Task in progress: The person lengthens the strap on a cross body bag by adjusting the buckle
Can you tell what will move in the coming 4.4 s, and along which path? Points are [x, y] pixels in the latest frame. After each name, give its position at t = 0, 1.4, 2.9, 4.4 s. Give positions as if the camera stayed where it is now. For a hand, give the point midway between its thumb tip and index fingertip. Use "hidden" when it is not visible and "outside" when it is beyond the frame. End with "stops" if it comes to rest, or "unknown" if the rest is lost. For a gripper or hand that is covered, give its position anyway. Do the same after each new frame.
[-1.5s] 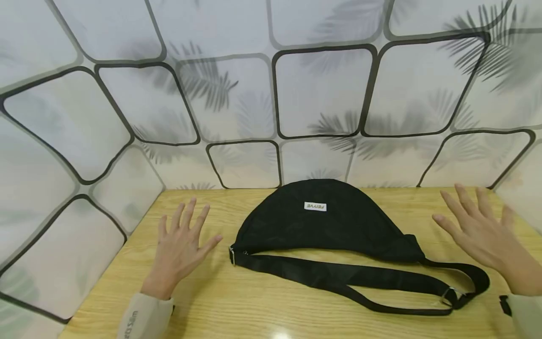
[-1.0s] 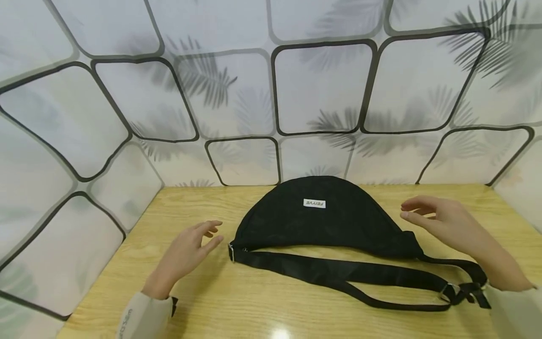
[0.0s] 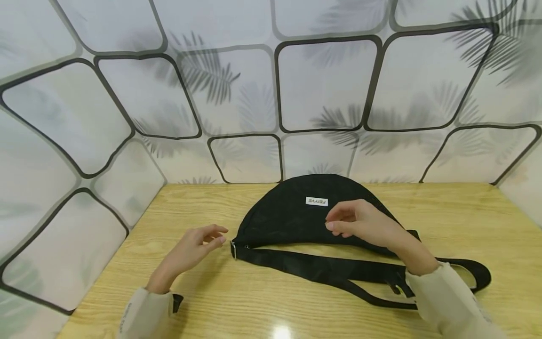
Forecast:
left hand: [228, 235] [233, 239] [246, 245] [253, 243]
right hand: [325, 224] [276, 247] [258, 244] [256, 236]

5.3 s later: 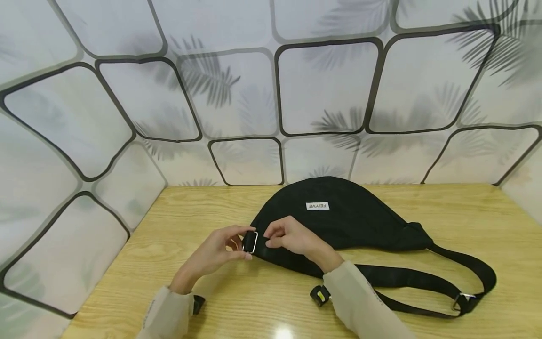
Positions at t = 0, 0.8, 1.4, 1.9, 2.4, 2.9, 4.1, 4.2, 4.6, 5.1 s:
right hand: [265, 244] [274, 245] [273, 244] [264, 239] [280, 246] [274, 244] [259, 238] [254, 241] [250, 241] [259, 237]

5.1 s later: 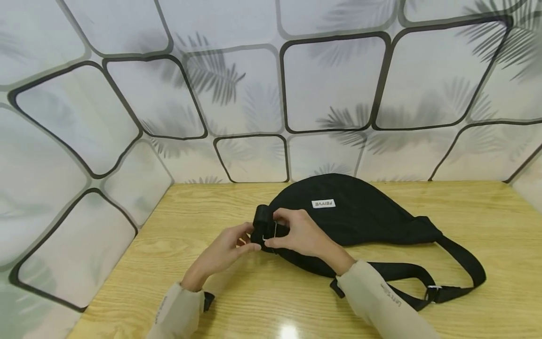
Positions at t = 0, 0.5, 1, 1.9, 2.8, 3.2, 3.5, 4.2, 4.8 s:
black crossbody bag: [332, 220] [334, 216] [342, 205] [335, 205] [336, 203] [337, 203] [335, 209] [334, 208] [338, 204]
left hand: [262, 239] [262, 237] [259, 237] [253, 235] [304, 232] [316, 234] [314, 238] [315, 234] [319, 236]
right hand: [265, 234] [280, 232] [297, 230] [317, 236] [310, 235] [313, 230] [326, 237] [326, 235] [320, 228]

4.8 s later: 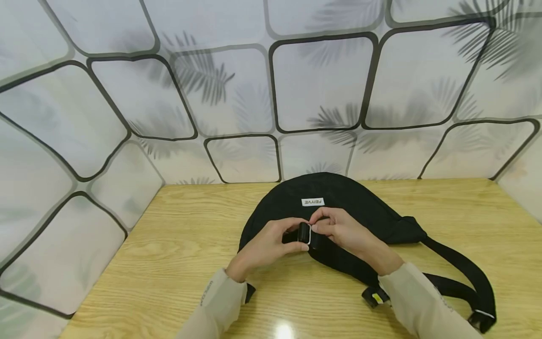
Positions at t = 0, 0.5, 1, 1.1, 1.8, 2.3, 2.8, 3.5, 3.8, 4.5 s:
black crossbody bag: [329, 203] [325, 210] [325, 210] [325, 209] [323, 214] [326, 209] [325, 211] [330, 201] [330, 200] [328, 206]
right hand: [311, 228] [320, 239] [313, 237] [312, 236] [323, 243] [312, 235] [320, 238] [312, 226] [309, 225] [301, 233]

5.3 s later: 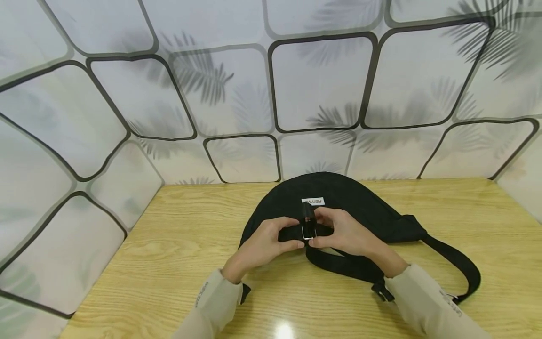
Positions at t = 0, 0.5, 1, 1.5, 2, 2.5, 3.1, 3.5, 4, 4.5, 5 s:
black crossbody bag: [327, 204] [327, 203] [322, 213] [320, 217] [318, 219] [318, 219] [320, 217] [323, 212] stops
left hand: [302, 232] [299, 235] [291, 238] [285, 239] [280, 239] [284, 237] [312, 235] [330, 238] stops
right hand: [306, 233] [312, 233] [324, 232] [330, 232] [339, 235] [337, 234] [334, 235] [334, 234] [334, 234] [342, 233] [347, 235]

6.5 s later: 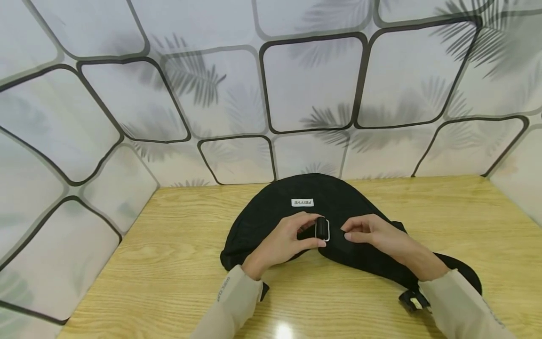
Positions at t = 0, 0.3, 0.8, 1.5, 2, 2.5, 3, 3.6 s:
right hand: [341, 235] [340, 235] [333, 233] [344, 237] [333, 231] [337, 231] [330, 224] [316, 229]

